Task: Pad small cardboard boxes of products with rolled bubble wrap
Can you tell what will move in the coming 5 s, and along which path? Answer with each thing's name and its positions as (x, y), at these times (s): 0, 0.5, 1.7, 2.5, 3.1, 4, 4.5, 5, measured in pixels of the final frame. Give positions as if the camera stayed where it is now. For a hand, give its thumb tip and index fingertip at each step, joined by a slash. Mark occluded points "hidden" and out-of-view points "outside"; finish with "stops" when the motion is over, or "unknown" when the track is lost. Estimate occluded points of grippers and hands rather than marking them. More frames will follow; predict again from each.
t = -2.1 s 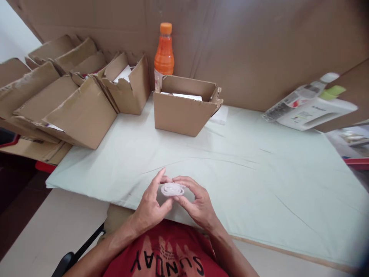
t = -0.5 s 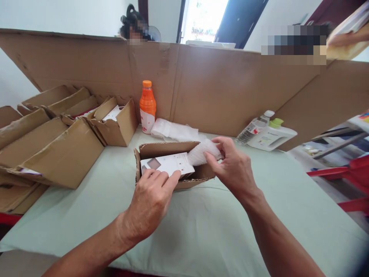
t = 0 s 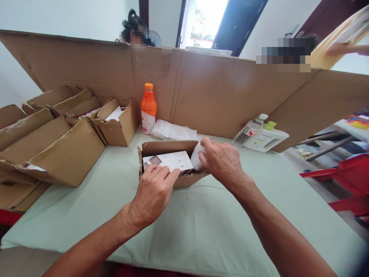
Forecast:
cardboard box with white product: (172, 164) (172, 165) (173, 169) (172, 168) (190, 192) (294, 188) (307, 163) (289, 158)
bubble wrap roll: (197, 156) (193, 157) (198, 169) (197, 165) (220, 208) hidden hidden hidden
left hand: (167, 176)/(177, 174) (167, 177)/(176, 175) (174, 162)/(186, 156) (145, 185)/(137, 170) (157, 198)/(154, 188) (202, 216)/(204, 199) (193, 219)/(198, 212) (186, 211)/(193, 202)
right hand: (204, 151)/(204, 149) (196, 158)/(195, 156) (200, 164)/(205, 172) (192, 188)/(194, 175) (215, 234)/(226, 212) (289, 208)/(343, 209) (296, 174)/(348, 178) (242, 194)/(241, 190)

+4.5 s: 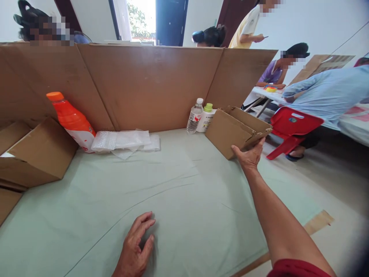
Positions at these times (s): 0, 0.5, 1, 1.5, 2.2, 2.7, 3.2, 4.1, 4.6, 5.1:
cardboard box with white product: (236, 132) (229, 131) stops
cardboard box with white product: (37, 152) (37, 152) (39, 148) (47, 206) (88, 208) (136, 184) (139, 184) (128, 187) (119, 181) (109, 176)
bubble wrap piece: hidden hidden hidden hidden hidden hidden (127, 139) (169, 172) (143, 174) (143, 174)
left hand: (150, 236)/(156, 224) (136, 234)/(144, 217) (20, 151)/(1, 134) outside (30, 265)/(15, 246) (71, 217)/(74, 198) (74, 207)/(81, 193) (77, 212)/(81, 198) unknown
right hand: (232, 144)/(262, 135) (198, 179)/(198, 175) (166, 216)/(160, 202) (162, 215)/(158, 202) (112, 226)/(112, 199) (158, 192)/(157, 189) (145, 133)/(149, 127) (179, 174)/(186, 171) (150, 196)/(150, 185) (154, 199)/(149, 186)

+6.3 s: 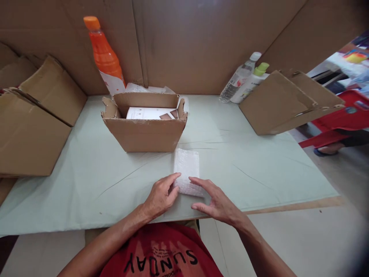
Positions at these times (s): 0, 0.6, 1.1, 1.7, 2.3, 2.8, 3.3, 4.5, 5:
bubble wrap piece: (187, 171) (187, 170) (186, 185) (186, 180) (161, 191) (155, 192) (173, 98) (117, 110) (111, 108)
left hand: (176, 186)/(181, 175) (175, 185)/(178, 168) (171, 186)/(175, 172) (171, 186)/(165, 167) (159, 199)/(164, 184) (153, 196)/(159, 188) (113, 139)/(112, 131) (131, 150)/(108, 126) (131, 150)/(110, 126)
right hand: (192, 200)/(189, 179) (191, 189)/(183, 184) (190, 189)/(188, 180) (188, 182)/(192, 177) (169, 192)/(167, 182) (168, 195)/(168, 178) (173, 103)/(182, 100) (117, 113)/(124, 113) (118, 115)/(127, 114)

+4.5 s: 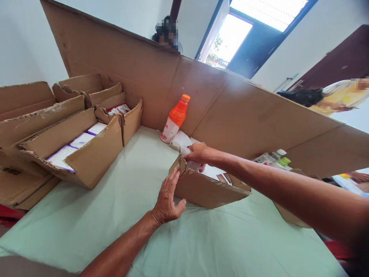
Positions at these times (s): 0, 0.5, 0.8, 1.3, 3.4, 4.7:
bubble wrap piece: (192, 162) (185, 156) (185, 158) (190, 163) hidden hidden
left hand: (182, 198)/(179, 171) (182, 198)/(180, 172) (182, 198)/(180, 172) (180, 197)/(181, 172) (222, 246)/(215, 222) (152, 196)/(156, 182)
right hand: (184, 160)/(187, 161) (184, 161)/(189, 163) (186, 162)/(184, 158) (215, 165)/(211, 169) unknown

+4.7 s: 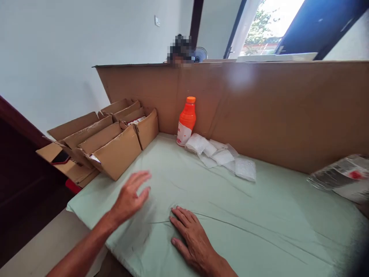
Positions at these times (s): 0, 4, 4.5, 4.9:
cardboard box with purple tissue packs: (112, 148) hidden hidden (187, 192)
bubble wrap sheet: hidden (266, 172) (230, 159) (230, 155)
right hand: (174, 241)/(168, 219) (285, 168)/(285, 172) (239, 150)/(241, 150) (327, 210)/(329, 207)

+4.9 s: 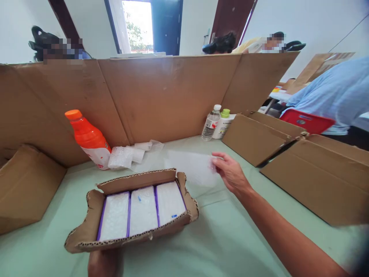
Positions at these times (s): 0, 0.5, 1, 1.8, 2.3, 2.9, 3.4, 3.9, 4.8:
cardboard box with purple tissue packs: (135, 213) (130, 208) (123, 209) (140, 207) (144, 207) (132, 207) (128, 207) (135, 182) (136, 184)
bubble wrap sheet: (193, 168) (210, 196) (210, 196) (210, 196) (210, 196) (210, 196) (210, 196) (210, 196) (212, 199)
bubble wrap sheet: (177, 166) (177, 166) (193, 165) (170, 162) (139, 146) (143, 147) (143, 147) (143, 147) hidden
left hand: (110, 224)/(113, 216) (103, 228)/(105, 217) (99, 238)/(96, 231) (99, 239)/(100, 227) (98, 236)/(97, 224) (93, 235)/(98, 222) (79, 246)/(92, 228) (104, 207)/(112, 195) unknown
right hand: (210, 160)/(210, 155) (203, 213)/(194, 198) (210, 166)/(213, 164) (179, 161)/(182, 158) (135, 139)/(130, 133) (186, 202)/(180, 193) (195, 235)/(185, 210) (178, 211)/(174, 181) (198, 224)/(188, 216)

